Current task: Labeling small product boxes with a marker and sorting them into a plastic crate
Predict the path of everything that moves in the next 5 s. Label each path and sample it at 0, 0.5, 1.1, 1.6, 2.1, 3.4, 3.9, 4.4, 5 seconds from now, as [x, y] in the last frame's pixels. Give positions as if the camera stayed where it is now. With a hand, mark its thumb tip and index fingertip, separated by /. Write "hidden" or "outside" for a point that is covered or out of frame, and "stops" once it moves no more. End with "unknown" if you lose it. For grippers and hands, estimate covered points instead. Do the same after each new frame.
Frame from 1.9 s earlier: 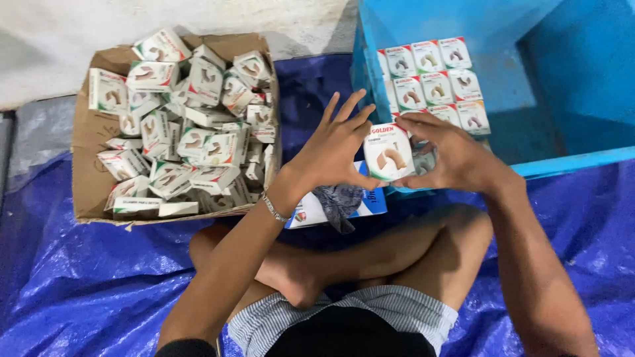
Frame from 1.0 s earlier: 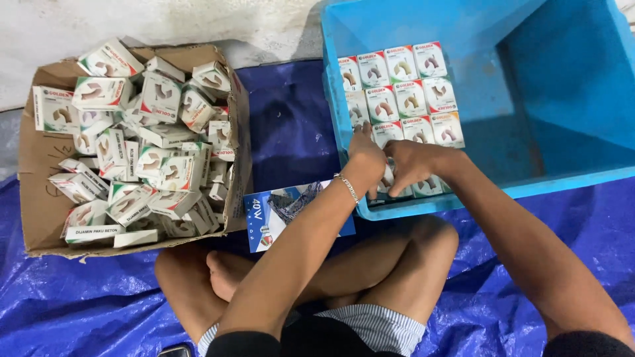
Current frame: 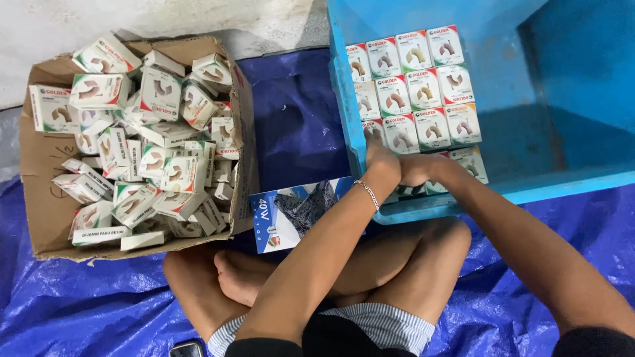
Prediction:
small white Golden product box: [179, 174] [179, 174] [179, 174] [190, 164] [200, 175] [292, 209] [298, 212] [297, 218] [294, 221]
dark blue-grey patterned cloth: [306, 206] [306, 206] [306, 206] [306, 206] [306, 206] [306, 206] [321, 202] [315, 212] [315, 209]
left hand: [386, 173]/[387, 154] [399, 178]/[394, 166] [295, 185]/[287, 172] [199, 180]/[181, 164] [177, 171]/[168, 168] [288, 233]/[279, 192] [308, 231]/[282, 205] [286, 251]/[278, 204] [280, 252]/[273, 204]
right hand: [382, 189]/[389, 173] [393, 179]/[390, 180] [282, 187]/[280, 192] [178, 206]/[179, 162] [198, 204]/[184, 163] [303, 230]/[298, 196] [334, 213]/[321, 203] [304, 217]/[313, 215] [313, 219]/[308, 201]

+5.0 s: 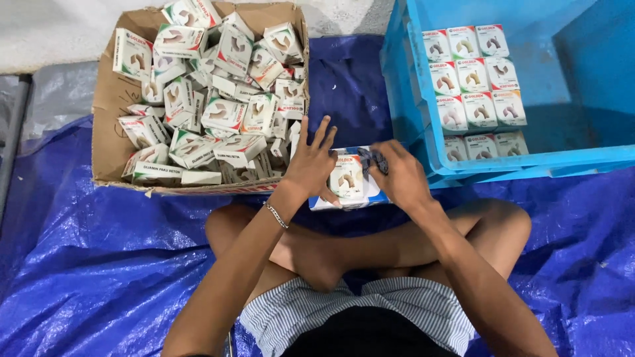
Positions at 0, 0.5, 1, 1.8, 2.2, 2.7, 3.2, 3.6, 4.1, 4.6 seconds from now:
dark blue-grey patterned cloth: [373, 161] [348, 170] [348, 173] [361, 189] [356, 170] [365, 165] [369, 167] [365, 189] [357, 171] [373, 166]
right hand: [373, 167]/[371, 148] [343, 172]/[340, 169] [343, 177]/[338, 173] [344, 195]/[345, 193] [339, 173]/[339, 170] [353, 165]/[355, 164] [359, 171]/[360, 171] [349, 198]/[354, 199] [341, 176]/[346, 171] [358, 162]/[362, 162]

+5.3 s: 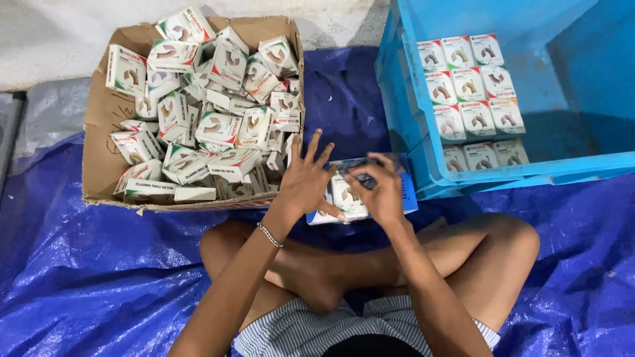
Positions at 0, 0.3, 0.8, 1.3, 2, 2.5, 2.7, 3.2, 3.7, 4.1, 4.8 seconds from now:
dark blue-grey patterned cloth: [366, 177] [371, 199] [365, 194] [363, 181] [379, 177] [381, 174] [381, 178] [394, 190] [391, 186] [383, 173] [376, 199]
right hand: [348, 179]/[352, 176] [355, 211]/[359, 210] [344, 211]/[351, 207] [344, 188]/[346, 171] [371, 171]/[374, 175] [366, 165]/[371, 168] [365, 169]/[373, 175] [385, 178]/[386, 189] [406, 146]/[399, 150] [392, 153]/[395, 167] [362, 197]/[367, 195]

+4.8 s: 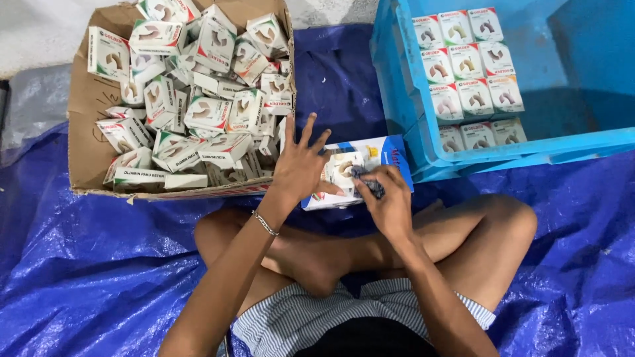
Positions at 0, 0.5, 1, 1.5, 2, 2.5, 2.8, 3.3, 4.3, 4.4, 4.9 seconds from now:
dark blue-grey patterned cloth: [371, 181] [375, 175] [370, 155] [379, 180] [359, 177] [361, 174] [371, 167] [374, 179] [376, 151] [378, 155] [381, 173]
left hand: [344, 194]/[327, 155] [345, 194]/[327, 155] [344, 193]/[327, 154] [345, 193]/[326, 154] [346, 193]/[328, 155] [339, 197]/[329, 157] [344, 198]/[329, 156] [345, 196]/[326, 159] [346, 191]/[343, 143] [348, 190]/[340, 149] [347, 192]/[345, 150]
right hand: [357, 180]/[362, 178] [362, 165]/[367, 165] [355, 148]/[366, 143] [361, 173]/[369, 172] [349, 178]/[344, 176] [334, 186]/[326, 185] [362, 160]/[358, 156] [355, 180]/[354, 178] [366, 142]/[371, 138] [367, 144]/[373, 142] [371, 164]/[369, 160]

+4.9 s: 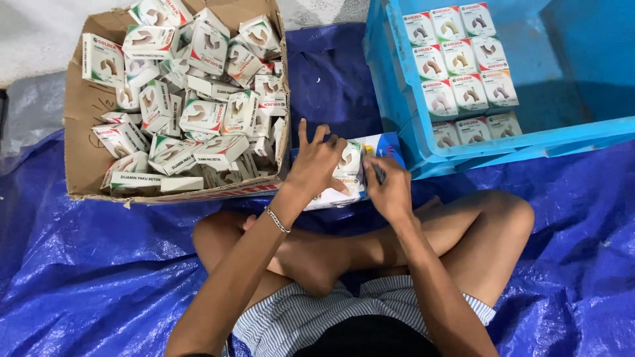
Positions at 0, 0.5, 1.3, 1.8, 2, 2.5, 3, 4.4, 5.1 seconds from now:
small white Golden product box: [347, 161] [346, 162] [342, 163] [339, 169] [337, 172] [337, 173] [339, 172] stops
dark blue-grey patterned cloth: [377, 171] [373, 188] [374, 178] [360, 159] [353, 174] [353, 167] [358, 160] [353, 176] [361, 183]
left hand: [344, 191]/[340, 149] [345, 191]/[339, 150] [345, 193]/[327, 140] [330, 196]/[326, 145] stops
right hand: [367, 163]/[364, 159] [363, 177]/[360, 172] [361, 169]/[361, 160] [346, 160]/[350, 144] [338, 176]/[337, 162] [335, 165]/[331, 160] [341, 156]/[338, 150] [332, 183]/[328, 179] [339, 188]/[336, 184]

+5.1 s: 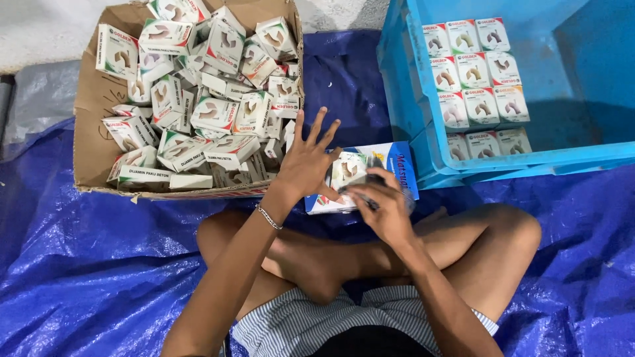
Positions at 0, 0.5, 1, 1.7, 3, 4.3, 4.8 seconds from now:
dark blue-grey patterned cloth: [371, 190] [360, 182] [358, 168] [364, 186] [386, 178] [385, 175] [380, 185]
right hand: [348, 195]/[345, 190] [338, 190]/[336, 180] [344, 175]/[341, 169] [344, 195]/[345, 186] [364, 180]/[368, 171] [364, 176]/[370, 168] [354, 193]/[357, 185]

